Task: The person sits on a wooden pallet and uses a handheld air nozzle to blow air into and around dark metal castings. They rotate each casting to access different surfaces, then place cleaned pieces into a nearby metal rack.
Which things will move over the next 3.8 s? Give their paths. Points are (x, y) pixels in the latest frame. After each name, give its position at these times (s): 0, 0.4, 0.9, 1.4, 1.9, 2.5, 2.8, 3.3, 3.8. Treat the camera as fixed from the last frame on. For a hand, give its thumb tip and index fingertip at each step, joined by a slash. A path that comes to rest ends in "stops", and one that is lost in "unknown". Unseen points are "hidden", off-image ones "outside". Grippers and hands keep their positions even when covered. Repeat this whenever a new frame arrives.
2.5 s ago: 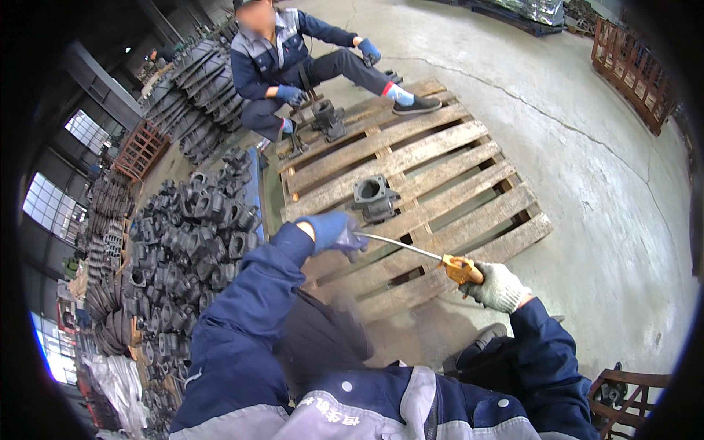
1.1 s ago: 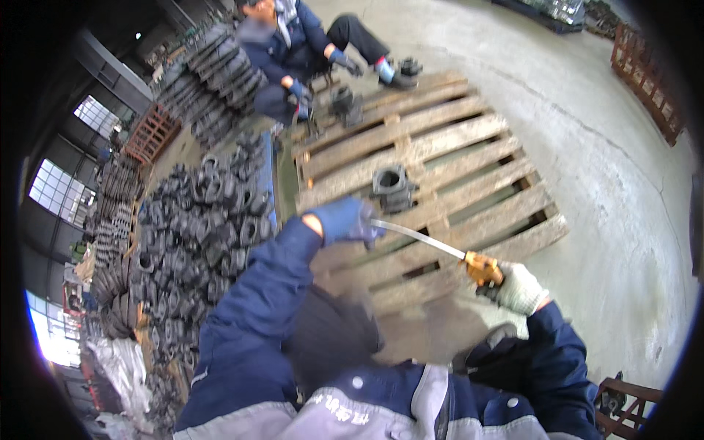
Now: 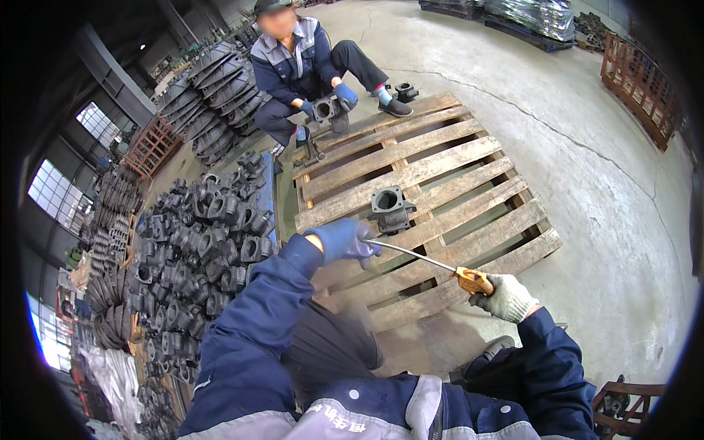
left hand: (372, 251)/(376, 252) (372, 249)/(378, 250) (373, 244)/(378, 244) (375, 246)/(377, 248) (375, 244)/(377, 240) (378, 235)/(368, 238) (371, 236)/(370, 231) stops

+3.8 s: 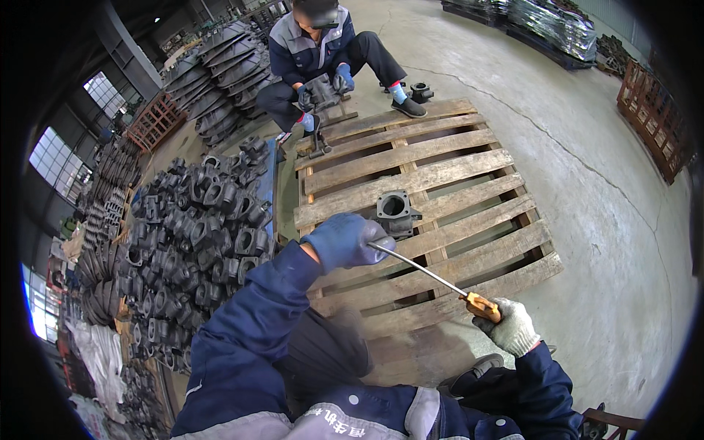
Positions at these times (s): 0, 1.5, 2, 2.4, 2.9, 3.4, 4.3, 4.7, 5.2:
orange air blow gun with long metal nozzle: (479, 305) (476, 312) (461, 311) (475, 308) (584, 291) (570, 297) (545, 305) (541, 309) (535, 306)
left hand: (376, 253)/(379, 246) (387, 245)/(375, 248) (380, 247)/(378, 243) (390, 240)/(379, 243) (379, 227)/(375, 222) (380, 226)/(374, 231) (382, 261)/(385, 252) (383, 259)/(384, 249) (376, 258)/(380, 217)
right hand: (474, 323)/(482, 308) (473, 340)/(467, 331) (462, 341)/(461, 330) (472, 337)/(469, 325) (569, 320)/(573, 308) (586, 312)/(541, 316) (553, 317)/(526, 316) (552, 326)/(520, 321) (541, 318)/(508, 323)

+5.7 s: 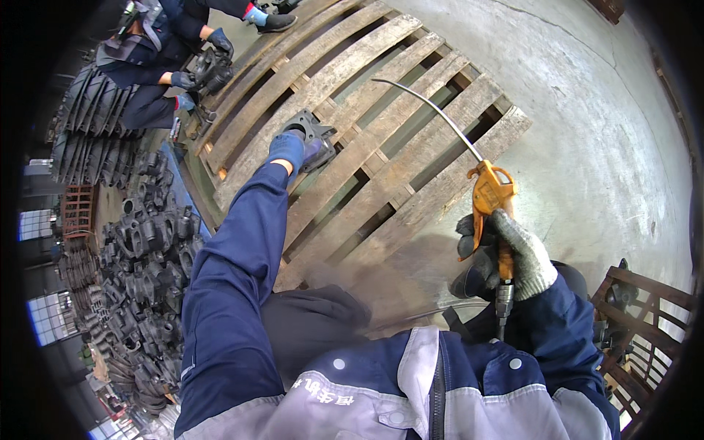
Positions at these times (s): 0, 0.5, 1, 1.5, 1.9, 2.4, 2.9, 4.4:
orange air blow gun with long metal nozzle: (492, 190) (470, 177) (471, 191) (435, 226) (433, 234) (430, 232) stops
dark metal casting with square flange: (308, 141) (314, 154) (316, 190) stops
left hand: (320, 144)/(301, 140) (327, 164)/(304, 162) (306, 163)/(300, 155) (273, 203)/(271, 184) (281, 185)/(277, 172) (284, 188)/(283, 177) (290, 194)/(286, 183) (292, 192)/(289, 184)
right hand: (497, 208)/(468, 228) (469, 199)/(450, 216) (473, 205)/(451, 226) (455, 209)/(426, 229) (447, 217)/(428, 245) (442, 217)/(426, 248) (438, 223)/(423, 246) (432, 224)/(429, 257)

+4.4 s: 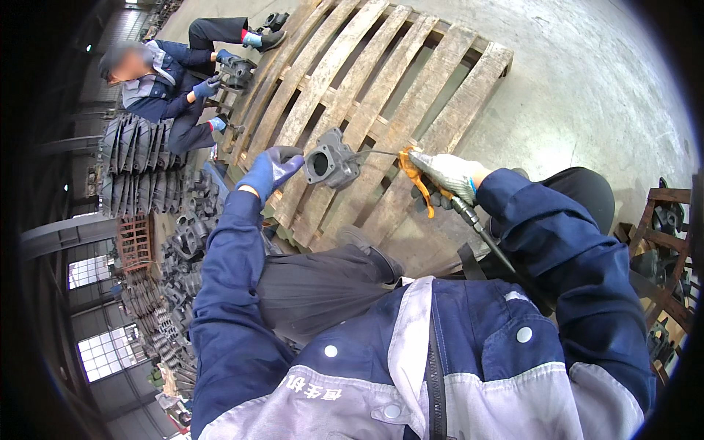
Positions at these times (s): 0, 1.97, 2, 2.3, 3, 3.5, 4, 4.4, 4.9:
orange air blow gun with long metal nozzle: (411, 164) (413, 164) (413, 161) (414, 166) (421, 174) (417, 174) (409, 176) (410, 173) (402, 141)
left hand: (300, 160)/(300, 156) (297, 162)/(294, 159) (296, 160)/(294, 158) (291, 162)/(290, 159) (290, 158)/(290, 152) (296, 157)/(295, 152) (297, 171)/(296, 171) (294, 167)/(290, 166) (301, 186)/(288, 189)
right hand: (412, 152)/(422, 186) (411, 155)/(425, 191) (412, 154)/(426, 191) (415, 158)/(421, 193) (423, 170)/(424, 197) (418, 173)/(422, 202) (407, 186)/(419, 205) (407, 174)/(415, 199) (399, 147)/(404, 174)

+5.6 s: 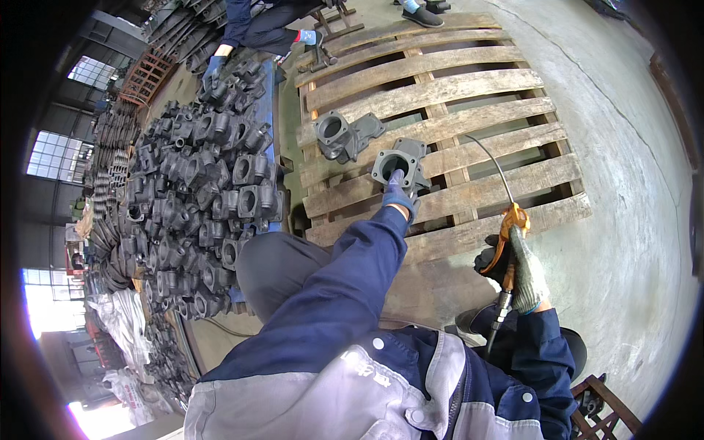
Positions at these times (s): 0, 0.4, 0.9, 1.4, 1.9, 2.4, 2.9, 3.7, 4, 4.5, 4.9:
orange air blow gun with long metal nozzle: (514, 222) (510, 207) (536, 224) (508, 231) (481, 231) (473, 231) (470, 230) (474, 231) (475, 231) stops
dark metal casting with square flange: (400, 168) (387, 177) (357, 163) (372, 166) (376, 166) (380, 172) stops
left hand: (398, 170)/(406, 178) (375, 176)/(384, 177) (348, 152)/(333, 153) (369, 162)/(350, 155) (372, 165)/(350, 154) (380, 173)/(358, 157) (381, 173)/(360, 153) (378, 168)/(358, 155) stops
right hand: (517, 229)/(493, 238) (507, 214)/(486, 227) (535, 232)/(505, 247) (527, 231)/(490, 242) (502, 227)/(467, 238) (493, 221)/(463, 231) (491, 216)/(459, 230) (492, 219)/(463, 224) (496, 221)/(466, 233) stops

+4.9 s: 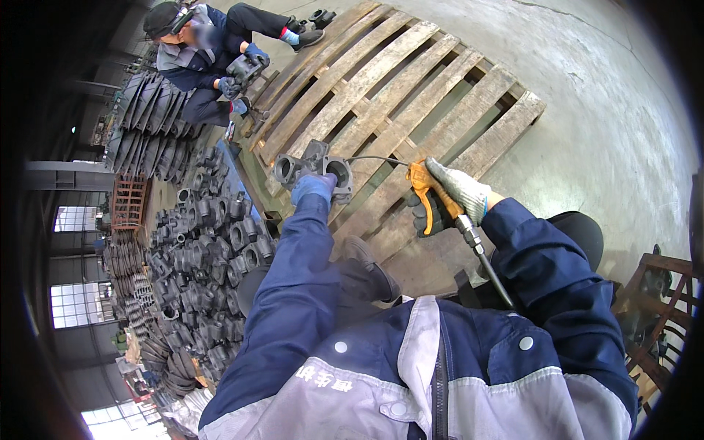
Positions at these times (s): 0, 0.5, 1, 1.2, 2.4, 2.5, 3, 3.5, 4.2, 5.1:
orange air blow gun with long metal nozzle: (421, 178) (421, 178) (422, 168) (419, 170) (435, 199) (433, 199) (428, 204) (436, 202) (429, 205) (433, 190)
right hand: (428, 160)/(412, 184) (428, 158)/(415, 184) (434, 149)/(419, 176) (430, 151)/(412, 177) (446, 179)/(429, 207) (443, 178)/(427, 207) (435, 185)/(420, 212) (444, 183)/(433, 214) (434, 187)/(433, 224) (436, 174)/(438, 215)

